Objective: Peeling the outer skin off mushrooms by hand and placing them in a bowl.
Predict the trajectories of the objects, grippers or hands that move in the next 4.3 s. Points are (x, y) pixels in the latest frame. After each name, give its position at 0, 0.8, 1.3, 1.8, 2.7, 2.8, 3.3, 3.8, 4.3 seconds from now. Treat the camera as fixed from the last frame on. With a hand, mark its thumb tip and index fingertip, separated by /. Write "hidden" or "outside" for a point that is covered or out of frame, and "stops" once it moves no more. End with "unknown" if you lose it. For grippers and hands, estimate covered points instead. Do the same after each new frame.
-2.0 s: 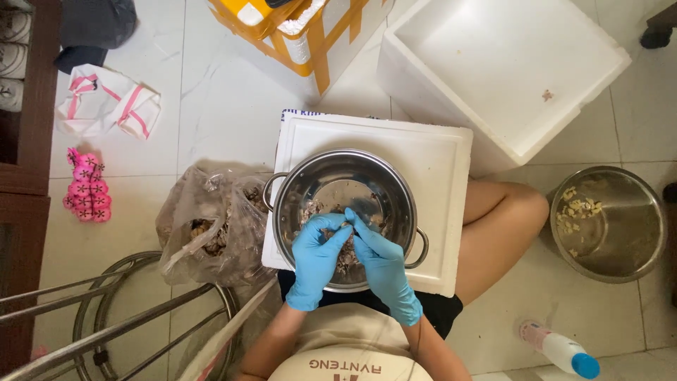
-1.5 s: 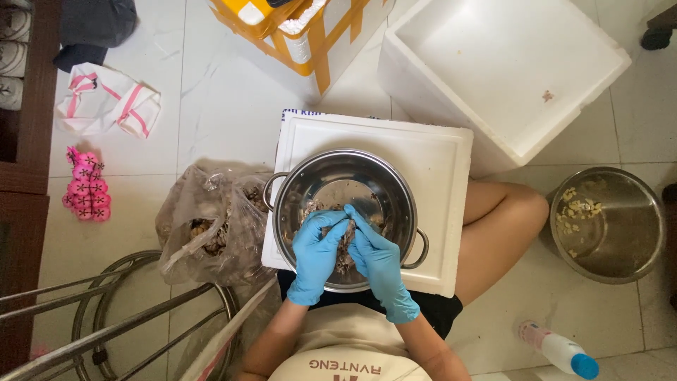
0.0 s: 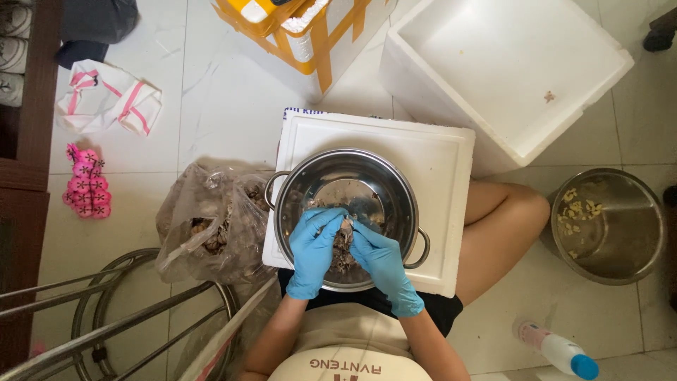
small wooden-handled knife: hidden (360, 223) hidden hidden (368, 246) (370, 245) (373, 243) (368, 249) (367, 258)
garlic clove: (346, 222) (347, 214) (354, 221) (356, 220) (359, 218) (361, 216) (363, 219) (365, 223) (364, 230)
left hand: (340, 217)/(342, 215) (339, 209)/(341, 213) (351, 215)/(353, 216) (353, 218)/(358, 224) (354, 214)/(357, 215) (351, 211)/(357, 213) (336, 182)/(335, 181) (364, 217)/(368, 203) (364, 224)/(360, 217)
right hand: (357, 238)/(355, 226) (362, 225)/(365, 204) (358, 221)/(364, 216) (356, 223)/(363, 218) (376, 213)/(371, 220) (376, 212)/(373, 217) (380, 206)/(375, 213) (374, 213)/(374, 228) (379, 221)/(365, 234)

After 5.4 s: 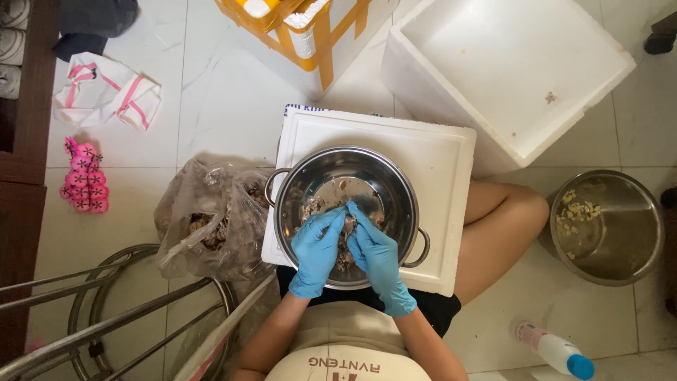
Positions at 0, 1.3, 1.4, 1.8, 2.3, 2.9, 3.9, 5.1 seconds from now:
left hand: (341, 214)/(343, 215) (343, 214)/(341, 210) (344, 213)/(341, 209) (344, 214)/(343, 211) (345, 212)/(344, 210) (343, 215)/(342, 209) (345, 213)/(346, 210) (349, 213)/(354, 230)
right hand: (359, 228)/(357, 207) (350, 233)/(350, 212) (350, 234)/(351, 214) (351, 233)/(343, 220) (353, 231)/(346, 218) (352, 227)/(338, 223) (353, 231)/(355, 200) (361, 228)/(355, 212)

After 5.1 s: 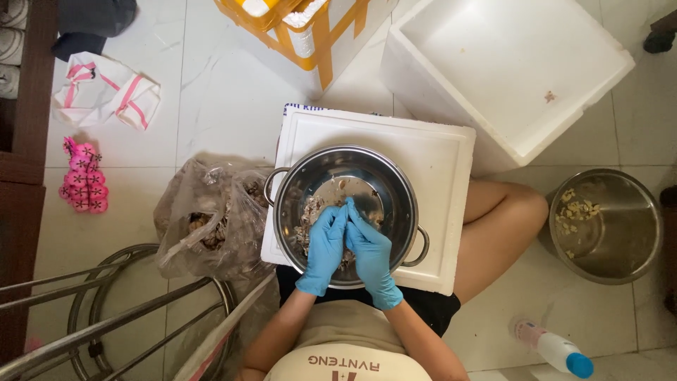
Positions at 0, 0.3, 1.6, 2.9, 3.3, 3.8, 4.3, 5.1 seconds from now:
steel pot with two handles: (345, 217) (345, 217) (345, 217) (344, 234) (335, 231) (318, 231) (314, 237) (319, 231)
white foam lid: (369, 198) (369, 198) (369, 198) (367, 208) (361, 201) (348, 193) (340, 196) (333, 190)
small wooden-handled knife: hidden hidden (367, 227) (477, 221) (481, 206) (461, 196) (460, 202) (463, 191)
garlic clove: (346, 208) (346, 208) (301, 213) hidden hidden hidden hidden hidden
left hand: (347, 210)/(352, 227) (344, 209)/(348, 231) (293, 205)/(308, 215) (261, 222)/(274, 225) (260, 226)/(266, 218) (260, 237)/(251, 224) (249, 238)/(251, 240) (231, 235)/(243, 236)
right hand: (359, 226)/(354, 209) (347, 230)/(351, 207) (347, 223)/(352, 220) (461, 214)/(477, 207) (466, 199)/(486, 188) (442, 183)/(458, 181) (437, 190)/(455, 187) (443, 185)/(456, 181)

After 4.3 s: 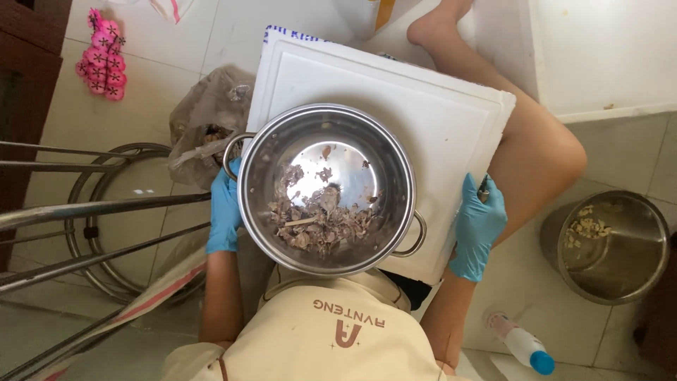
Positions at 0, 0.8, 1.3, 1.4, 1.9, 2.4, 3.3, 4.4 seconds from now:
steel pot with two handles: (326, 189) (334, 184) (335, 187) (336, 186) (344, 183) (335, 171) (364, 171) (348, 175)
white foam lid: (367, 151) (365, 143) (359, 140) (360, 140) (365, 136) (352, 138) (357, 146) (357, 146)
small wooden-handled knife: (483, 190) (489, 180) (491, 177) (493, 177) (493, 174) (481, 170) (465, 184) (357, 177)
garlic clove: hidden hidden hidden hidden hidden hidden (312, 175) (343, 169)
left hand: (254, 174)/(256, 177) (239, 165)/(249, 170) (230, 168)/(241, 170) (228, 167)/(241, 169) (239, 164)/(251, 178) (234, 166)/(253, 168) (309, 164)/(326, 175) (334, 164)/(349, 163)
right hand: (465, 172)/(482, 174) (470, 169)/(483, 168) (473, 168)/(482, 164) (475, 167)/(485, 163) (476, 166)/(485, 164) (474, 151)/(464, 166) (434, 184)/(448, 168) (357, 186)/(358, 161)

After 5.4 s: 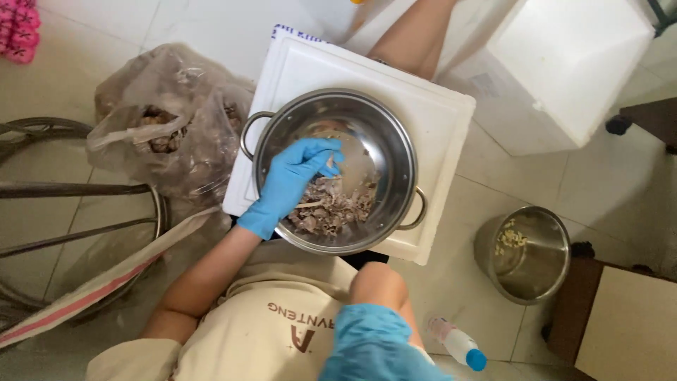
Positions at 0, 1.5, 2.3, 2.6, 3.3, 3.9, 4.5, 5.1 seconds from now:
garlic clove: (331, 162) (334, 166) (333, 169) (333, 169) (335, 170) (340, 173) (336, 168) (335, 166)
left hand: (327, 154)/(334, 145) (325, 158)/(324, 148) (328, 159)/(335, 178) (328, 160)/(335, 175) (322, 166)/(324, 186) (331, 169)/(333, 175) (327, 163)/(331, 179) (335, 157)/(337, 177)
right hand: (464, 272)/(451, 282) (337, 183)/(341, 155) (351, 183)/(347, 164) (351, 181)/(341, 162) (354, 179)/(353, 155) (345, 185)/(340, 157) (344, 183)/(343, 159) (339, 185)/(346, 164)

